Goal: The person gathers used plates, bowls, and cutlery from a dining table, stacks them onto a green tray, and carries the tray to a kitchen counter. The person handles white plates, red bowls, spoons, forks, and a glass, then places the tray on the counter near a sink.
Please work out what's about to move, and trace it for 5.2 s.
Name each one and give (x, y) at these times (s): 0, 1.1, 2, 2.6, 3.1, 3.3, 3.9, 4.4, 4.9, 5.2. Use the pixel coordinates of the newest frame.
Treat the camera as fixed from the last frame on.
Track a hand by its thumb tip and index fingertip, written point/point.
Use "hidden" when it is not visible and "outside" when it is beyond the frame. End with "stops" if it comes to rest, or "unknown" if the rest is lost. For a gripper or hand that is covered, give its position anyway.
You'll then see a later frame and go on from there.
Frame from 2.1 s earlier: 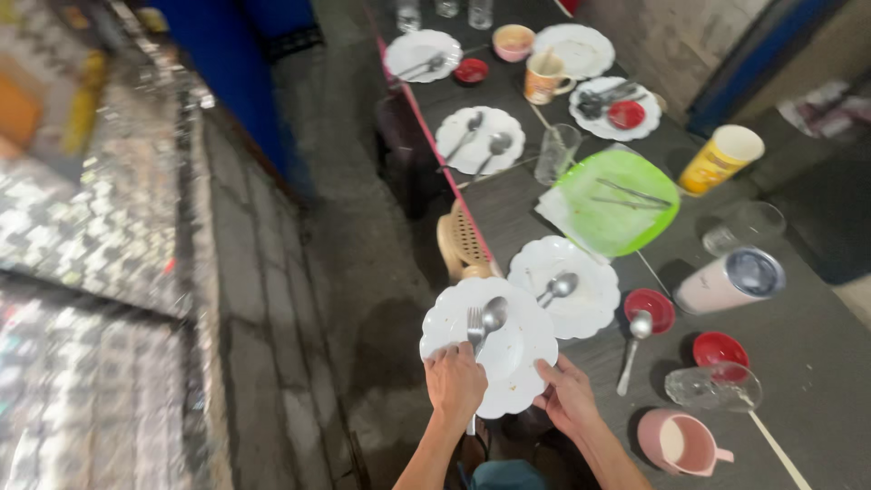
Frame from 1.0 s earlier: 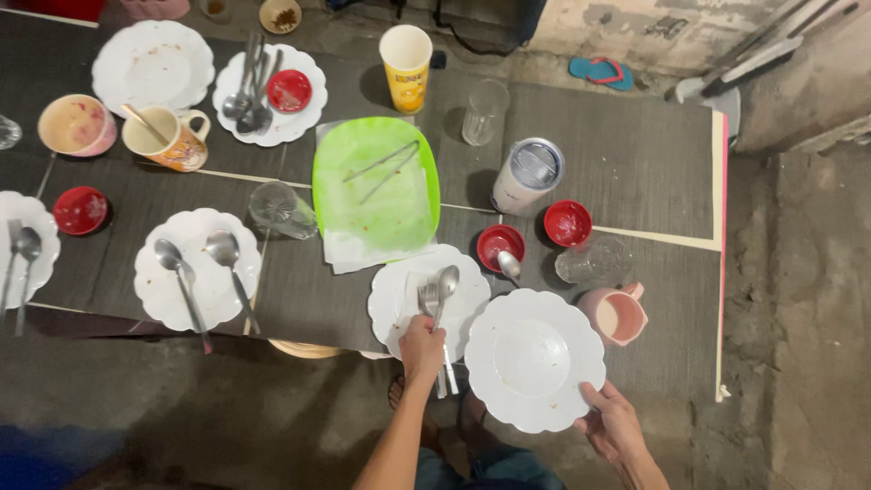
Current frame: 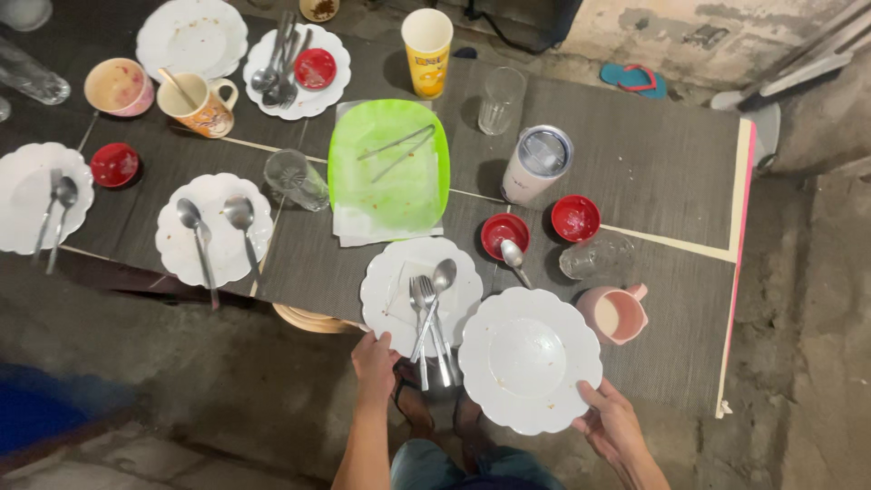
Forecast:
white scalloped plate: (421, 297) (410, 303) (415, 302) (402, 305) (428, 251) (421, 254) (353, 282) (343, 289) (321, 286) (288, 276)
metal fork and spoon pair: (434, 316) (413, 321) (422, 323) (415, 322) (436, 275) (427, 278) (369, 306) (359, 313) (341, 309) (310, 300)
large metal spoon: (245, 234) (245, 234) (245, 234) (245, 234) (245, 234) (245, 234) (245, 234) (244, 233) (241, 239) (269, 264)
left hand: (388, 334)/(391, 328) (359, 330)/(365, 322) (362, 322)/(364, 320) (345, 330)/(347, 324) (356, 234)/(354, 215) (341, 231)/(345, 226) (296, 292)/(298, 288) (264, 263)/(251, 263) (243, 276)/(240, 266) (252, 308)/(253, 297)
right hand: (582, 381)/(573, 366) (470, 312)/(463, 304) (456, 316)/(459, 308) (449, 317)/(451, 295) (466, 286)/(475, 267) (455, 289)/(464, 275) (398, 307)/(408, 291) (386, 306)/(391, 288) (363, 302)/(372, 283) (329, 296)/(338, 280)

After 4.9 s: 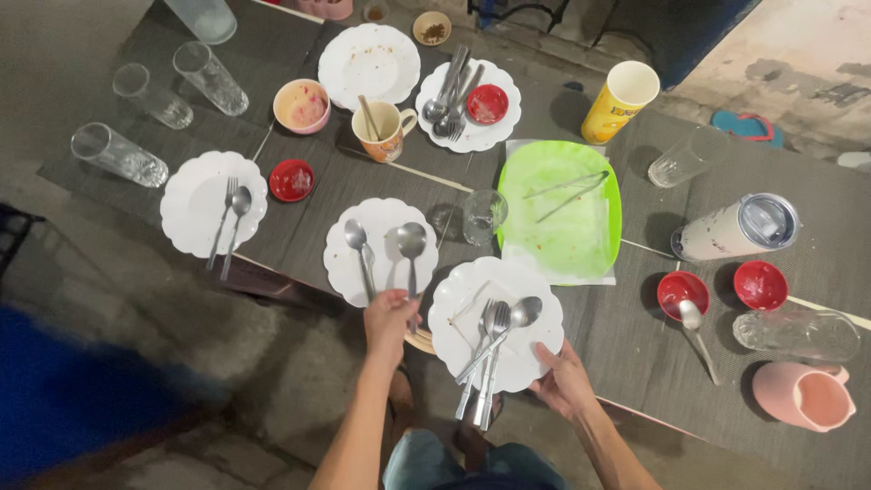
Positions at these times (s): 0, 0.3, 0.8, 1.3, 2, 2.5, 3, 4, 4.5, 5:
white scalloped plate: (495, 324) (465, 311) (455, 316) (453, 309) (432, 296) (443, 297) (428, 288) (382, 252) (384, 252) (378, 248)
metal fork and spoon pair: (495, 346) (463, 332) (450, 339) (451, 330) (434, 317) (443, 315) (429, 306) (380, 274) stops
large metal spoon: (411, 265) (447, 297) (441, 303) (438, 297) (413, 276) (427, 283) (415, 275) (371, 241) (370, 243) (365, 246)
metal fork: hidden hidden (354, 258) (366, 267) (410, 289) (425, 297) (413, 286) (369, 251) stops
metal spoon: (362, 259) (362, 259) (362, 259) (362, 259) (362, 259) (355, 256) (349, 246) (350, 249) (354, 253) (344, 255)
left hand: (414, 303)/(408, 293) (430, 340)/(428, 327) (364, 270)/(364, 277) (370, 278)/(364, 280) (419, 303)/(411, 307) (366, 276)/(357, 276) (350, 262)/(349, 265) (323, 239)/(323, 234) (332, 251)/(337, 247) (326, 253)/(326, 248)
right hand: (538, 346)/(539, 326) (504, 336)/(504, 319) (485, 348)/(489, 332) (488, 337)/(491, 321) (470, 310)/(469, 295) (481, 316)/(482, 302) (464, 311)/(469, 298) (417, 275)/(416, 266) (416, 265)/(427, 260) (423, 261)/(437, 264)

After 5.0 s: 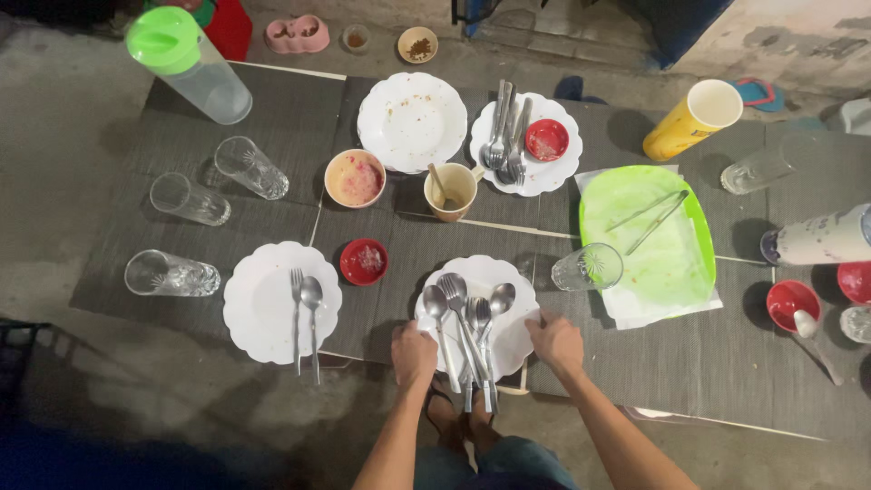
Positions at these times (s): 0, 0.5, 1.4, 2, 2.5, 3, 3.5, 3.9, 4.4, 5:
metal fork: (297, 312) (297, 312) (297, 312) (294, 313) (415, 326) (475, 316) (474, 320) (480, 306) hidden hidden
metal spoon: (313, 320) (313, 320) (313, 320) (316, 319) (475, 320) (510, 333) (508, 334) (505, 328) hidden hidden
left hand: (423, 331)/(418, 324) (454, 330)/(452, 321) (283, 325)/(283, 325) (303, 324)/(304, 327) (417, 330)/(417, 333) (472, 335)/(475, 342) (454, 333)/(450, 335) (486, 333)/(471, 322) (483, 330)/(466, 322) (474, 340)/(459, 330)
right hand: (528, 321)/(538, 319) (535, 328)/(534, 310) (343, 329)/(352, 333) (314, 358)/(317, 360) (463, 359)/(462, 363) (513, 376)/(515, 382) (516, 348)/(524, 351) (507, 357)/(514, 349) (494, 346)/(497, 338) (513, 360)/(513, 362)

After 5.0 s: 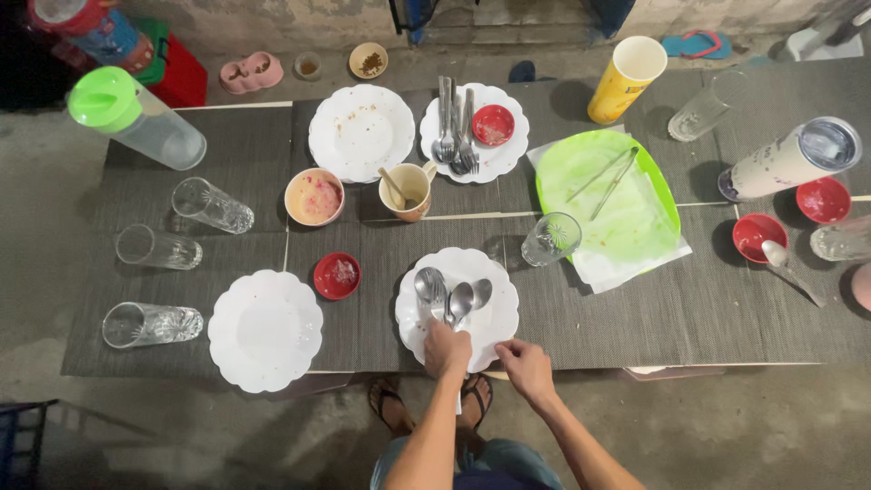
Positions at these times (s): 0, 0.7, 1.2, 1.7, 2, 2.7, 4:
bunch of spoons and forks: (450, 313) (447, 311) (447, 303) (449, 230) (460, 139) (455, 124) (462, 122)
left hand: (457, 335)/(442, 328) (453, 335)/(445, 327) (444, 326)/(426, 292) (432, 254)/(434, 222) (429, 152)/(444, 130) (445, 113)/(456, 123) (437, 106)/(450, 90)
right hand: (500, 347)/(502, 349) (467, 337)/(474, 318) (462, 329)/(482, 301) (459, 278)/(468, 272) (458, 210)/(462, 208) (478, 175)/(498, 178) (476, 165)/(488, 156)

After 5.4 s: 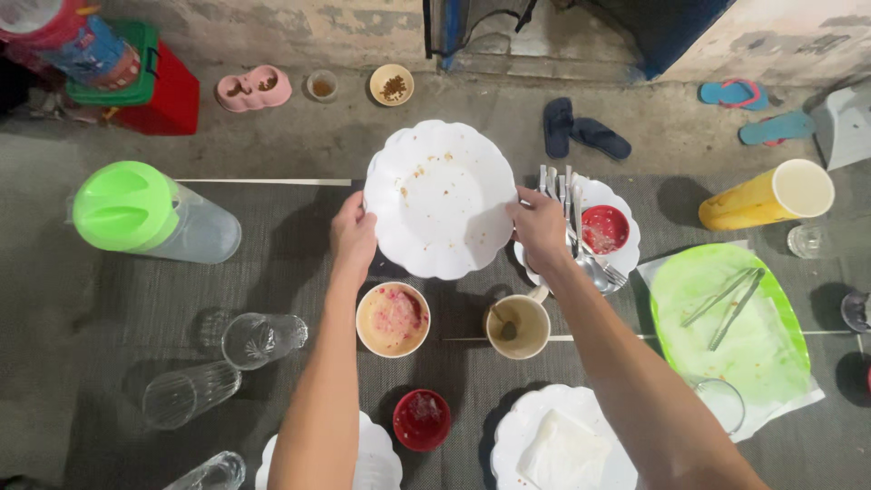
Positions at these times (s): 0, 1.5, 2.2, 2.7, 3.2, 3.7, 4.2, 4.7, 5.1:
white scalloped plate with crumbs: (440, 199) (572, 472) (568, 481) (568, 481) hidden hidden hidden hidden hidden
white scalloped plate: (340, 465) (340, 465) (338, 472) outside (561, 451) stops
small red bowl: (422, 419) (422, 419) (422, 419) (422, 419) (422, 419) (422, 419) (422, 419) (457, 403) (603, 392)
left hand: (372, 217)/(371, 193) (484, 463)/(472, 442) outside/(254, 486) outside (493, 463)/(483, 439) (505, 461)/(480, 435) (484, 450)/(429, 420) (489, 434)/(435, 381) (631, 435)/(597, 357)
right hand: (510, 208)/(508, 189) (611, 456)/(633, 418) (400, 482)/(396, 452) outside/(448, 469) (631, 478)/(631, 454) (615, 480)/(636, 443) (612, 463)/(622, 431) (622, 460)/(643, 436) (658, 446)/(673, 416)

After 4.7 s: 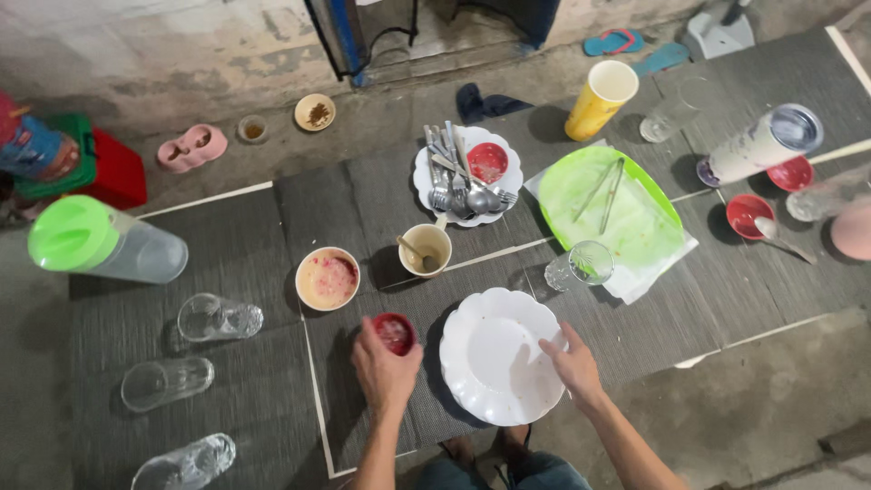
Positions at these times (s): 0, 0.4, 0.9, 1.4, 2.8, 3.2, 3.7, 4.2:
small red bowl: (392, 335) (491, 279) (496, 175) (490, 156) stops
clear drinking glass: (578, 267) (578, 267) (578, 267) (578, 267) (501, 256) stops
metal tongs: (602, 192) (602, 192) (602, 192) (602, 192) (602, 192) (603, 192) (490, 163) (442, 151)
left hand: (419, 348)/(363, 317) (515, 301)/(469, 247) (521, 187)/(480, 150) (515, 161)/(472, 130) (515, 276)/(477, 240) (521, 299)/(500, 274) (506, 186)/(490, 187) (450, 184)/(448, 187)
right hand: (543, 343)/(564, 324) (544, 308)/(558, 285) (597, 195)/(587, 191) (619, 225)/(610, 225) (590, 245)/(594, 243) (602, 230)/(606, 231) (521, 205)/(525, 200) (518, 198)/(518, 200)

